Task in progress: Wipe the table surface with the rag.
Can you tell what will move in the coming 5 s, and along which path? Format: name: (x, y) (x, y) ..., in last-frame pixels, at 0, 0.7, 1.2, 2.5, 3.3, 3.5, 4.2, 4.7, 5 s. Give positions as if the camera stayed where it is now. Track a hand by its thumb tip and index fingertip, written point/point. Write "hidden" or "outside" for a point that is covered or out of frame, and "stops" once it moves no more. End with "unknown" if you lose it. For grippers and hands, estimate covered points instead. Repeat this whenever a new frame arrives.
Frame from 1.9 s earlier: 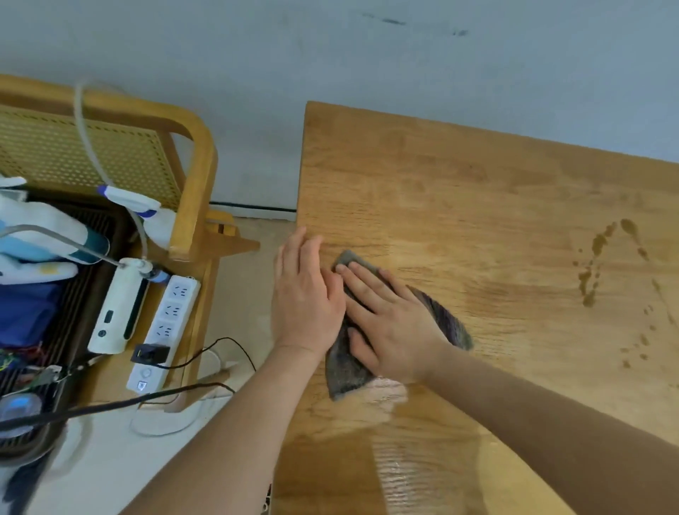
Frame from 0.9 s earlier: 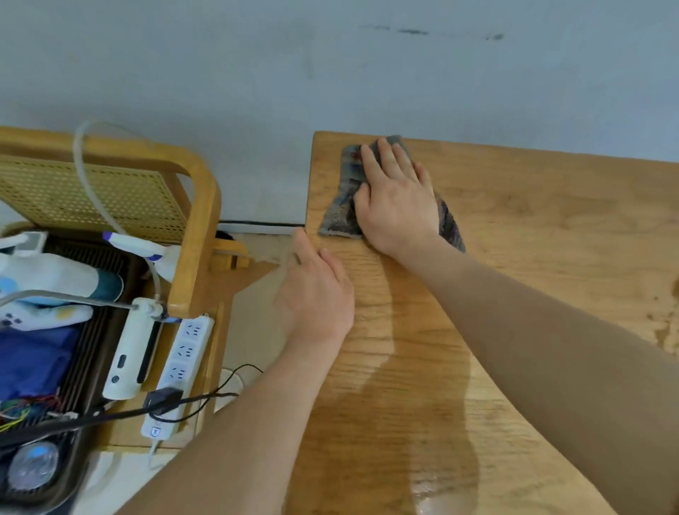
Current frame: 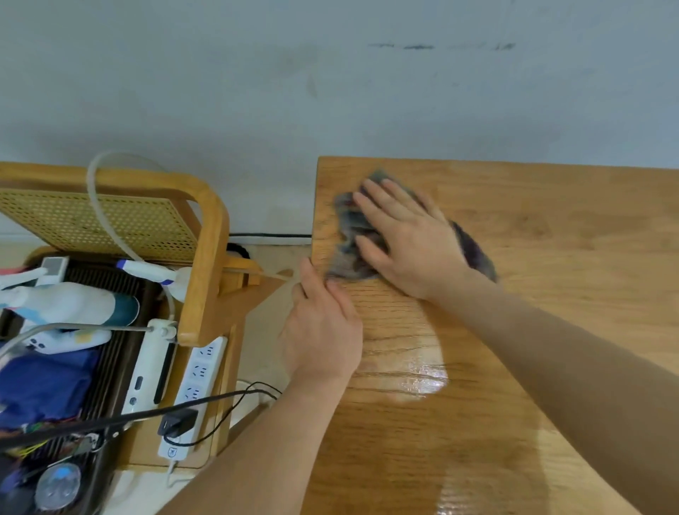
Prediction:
gray cleaning rag: (401, 230) (468, 211) (470, 213) (469, 205) (485, 287) (470, 251) (505, 333) outside outside
left hand: (332, 276)/(306, 251) (330, 277)/(308, 256) (329, 277)/(308, 256) (329, 276)/(309, 254) (334, 286)/(306, 259) (369, 331)/(334, 289) (365, 341)/(338, 296) (367, 349)/(343, 300) (393, 428)/(380, 367)
right hand: (364, 233)/(362, 191) (457, 200)/(451, 168) (454, 197)/(466, 161) (451, 190)/(455, 156) (459, 284)/(450, 240) (448, 244)/(450, 206) (486, 322)/(489, 279) outside/(577, 473) outside/(428, 472)

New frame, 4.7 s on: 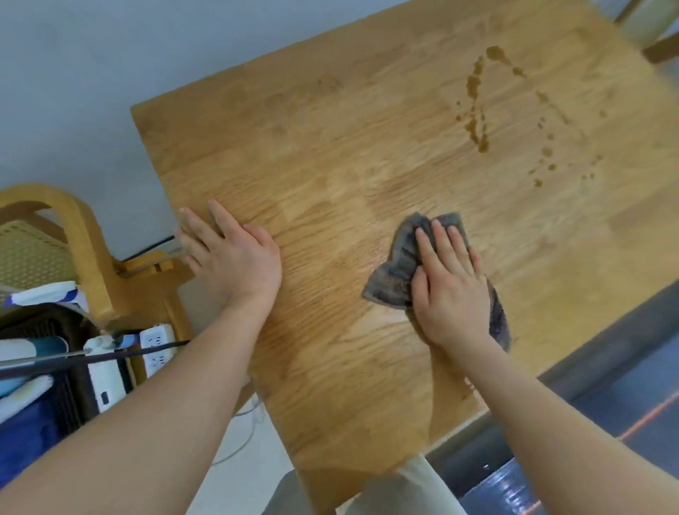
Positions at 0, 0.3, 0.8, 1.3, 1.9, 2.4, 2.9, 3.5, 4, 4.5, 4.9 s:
gray cleaning rag: (437, 278) (360, 325) (390, 338) (372, 271) (350, 227) (321, 169) (254, 123) (211, 140) (322, 168) (324, 86) (350, 179)
left hand: (244, 229)/(207, 205) (287, 268)/(259, 236) (305, 292)/(281, 253) (305, 292)/(282, 255) (286, 229)/(265, 193) (262, 199)/(236, 172) (261, 198)/(234, 171) (261, 204)/(243, 180) (262, 201)/(252, 177) stops
right hand: (420, 267)/(423, 231) (326, 325)/(329, 285) (366, 330)/(378, 289) (351, 263)/(362, 225) (319, 238)/(305, 207) (297, 179)/(275, 158) (215, 127)/(214, 98) (183, 152)/(156, 138) (293, 176)/(281, 149) (294, 85)/(293, 60) (328, 197)/(304, 179)

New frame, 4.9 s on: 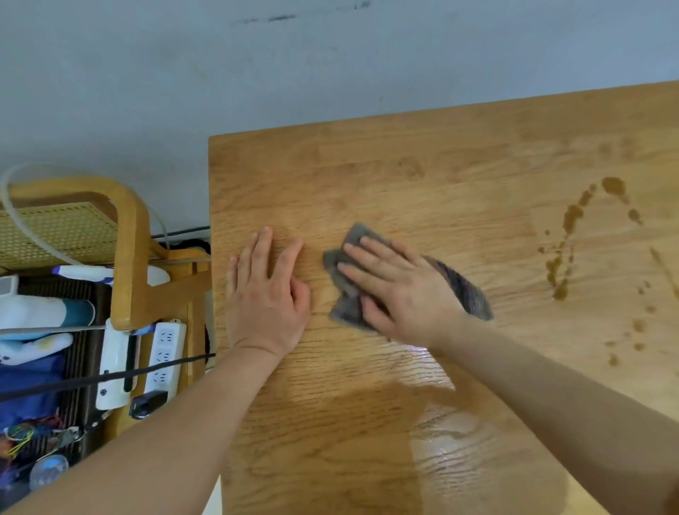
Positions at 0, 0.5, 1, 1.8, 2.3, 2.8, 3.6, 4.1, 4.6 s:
gray cleaning rag: (395, 282) (426, 421) (397, 420) (393, 418) (366, 501) (363, 487) (378, 304) (404, 356) (434, 381)
left hand: (294, 277)/(296, 242) (296, 280)/(295, 247) (327, 392)/(318, 335) (304, 412)/(318, 380) (244, 484)/(235, 452) (255, 473)/(224, 437) (318, 383)/(281, 337) (316, 382)/(286, 337) (323, 369)/(291, 331)
right hand: (364, 295)/(348, 263) (384, 419)/(384, 372) (358, 411)/(364, 365) (352, 420)/(345, 369) outside/(303, 504) outside/(298, 478) (344, 309)/(335, 269) (369, 376)/(350, 337) (403, 412)/(377, 370)

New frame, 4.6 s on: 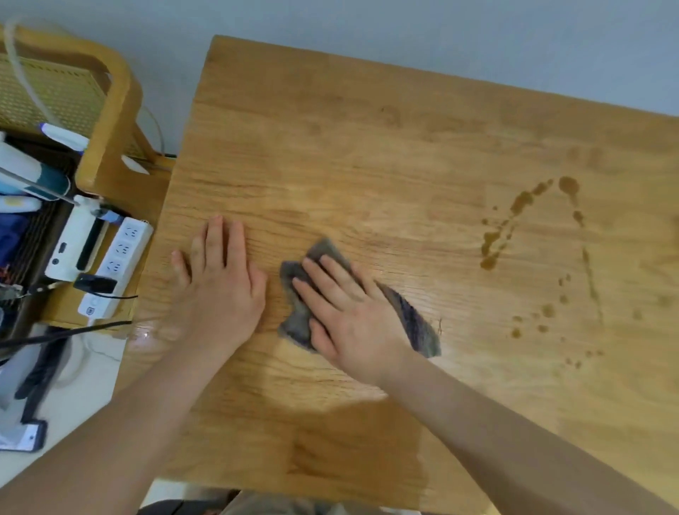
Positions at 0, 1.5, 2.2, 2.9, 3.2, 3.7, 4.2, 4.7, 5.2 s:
gray cleaning rag: (350, 304) (362, 192) (384, 253) (404, 221) (407, 265) (438, 284) (439, 205) (436, 125) (447, 137)
left hand: (252, 263)/(234, 223) (307, 218)/(289, 182) (309, 219)/(293, 185) (309, 216)/(291, 174) (307, 217)/(293, 178) (390, 225)/(385, 186) (369, 182)/(373, 161) (372, 188)/(375, 167) (371, 188)/(374, 165)
right hand: (313, 320)/(303, 282) (328, 203)/(318, 176) (347, 257)/(348, 222) (373, 209)/(388, 178) (378, 252)/(385, 222) (407, 267)/(419, 236) (415, 183)/(429, 144) (417, 104)/(414, 83) (426, 121)/(427, 95)

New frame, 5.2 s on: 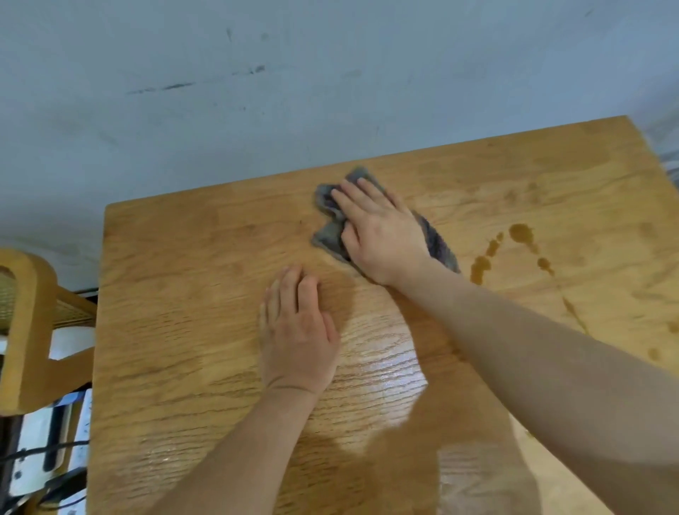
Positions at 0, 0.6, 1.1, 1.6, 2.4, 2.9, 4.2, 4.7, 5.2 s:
gray cleaning rag: (377, 226) (388, 207) (410, 358) (415, 355) (579, 491) (596, 495) (436, 283) (411, 212) (388, 217)
left hand: (315, 314)/(311, 284) (316, 312)/(313, 284) (315, 314)/(314, 286) (319, 309)/(313, 285) (412, 380)/(395, 327) (416, 390)/(400, 329) (349, 278)/(341, 279) (350, 277)/(339, 249) (353, 282)/(339, 256)
right hand: (348, 222)/(342, 190) (360, 198)/(368, 164) (373, 355)/(380, 310) (384, 346)/(393, 302) (549, 468)/(559, 416) (563, 468)/(575, 416) (406, 274)/(408, 232) (383, 207)/(376, 177) (359, 217)/(352, 183)

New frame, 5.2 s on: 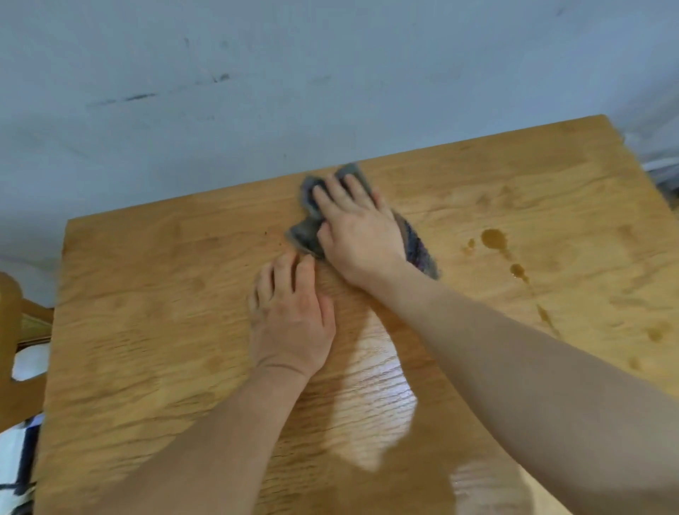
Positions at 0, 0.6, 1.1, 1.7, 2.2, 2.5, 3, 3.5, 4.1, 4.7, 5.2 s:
gray cleaning rag: (356, 225) (384, 275) (400, 323) (453, 419) (463, 443) (562, 425) (446, 335) (451, 311) (437, 265) (452, 265) (484, 348)
left hand: (318, 293)/(305, 267) (318, 292)/(309, 267) (317, 292)/(308, 266) (316, 297)/(311, 273) (367, 356)/(351, 310) (372, 355)/(352, 306) (369, 354)/(353, 308) (378, 269)/(370, 231) (375, 272)/(363, 233) (374, 271)/(363, 232) (377, 277)/(366, 236)
right hand: (325, 226)/(319, 191) (353, 268)/(354, 231) (370, 307)/(379, 263) (418, 408)/(429, 351) (427, 436)/(435, 375) (537, 398)/(562, 350) (411, 328)/(415, 278) (415, 308)/(412, 263) (408, 255)/(409, 218) (423, 258)/(425, 219) (452, 341)/(450, 296)

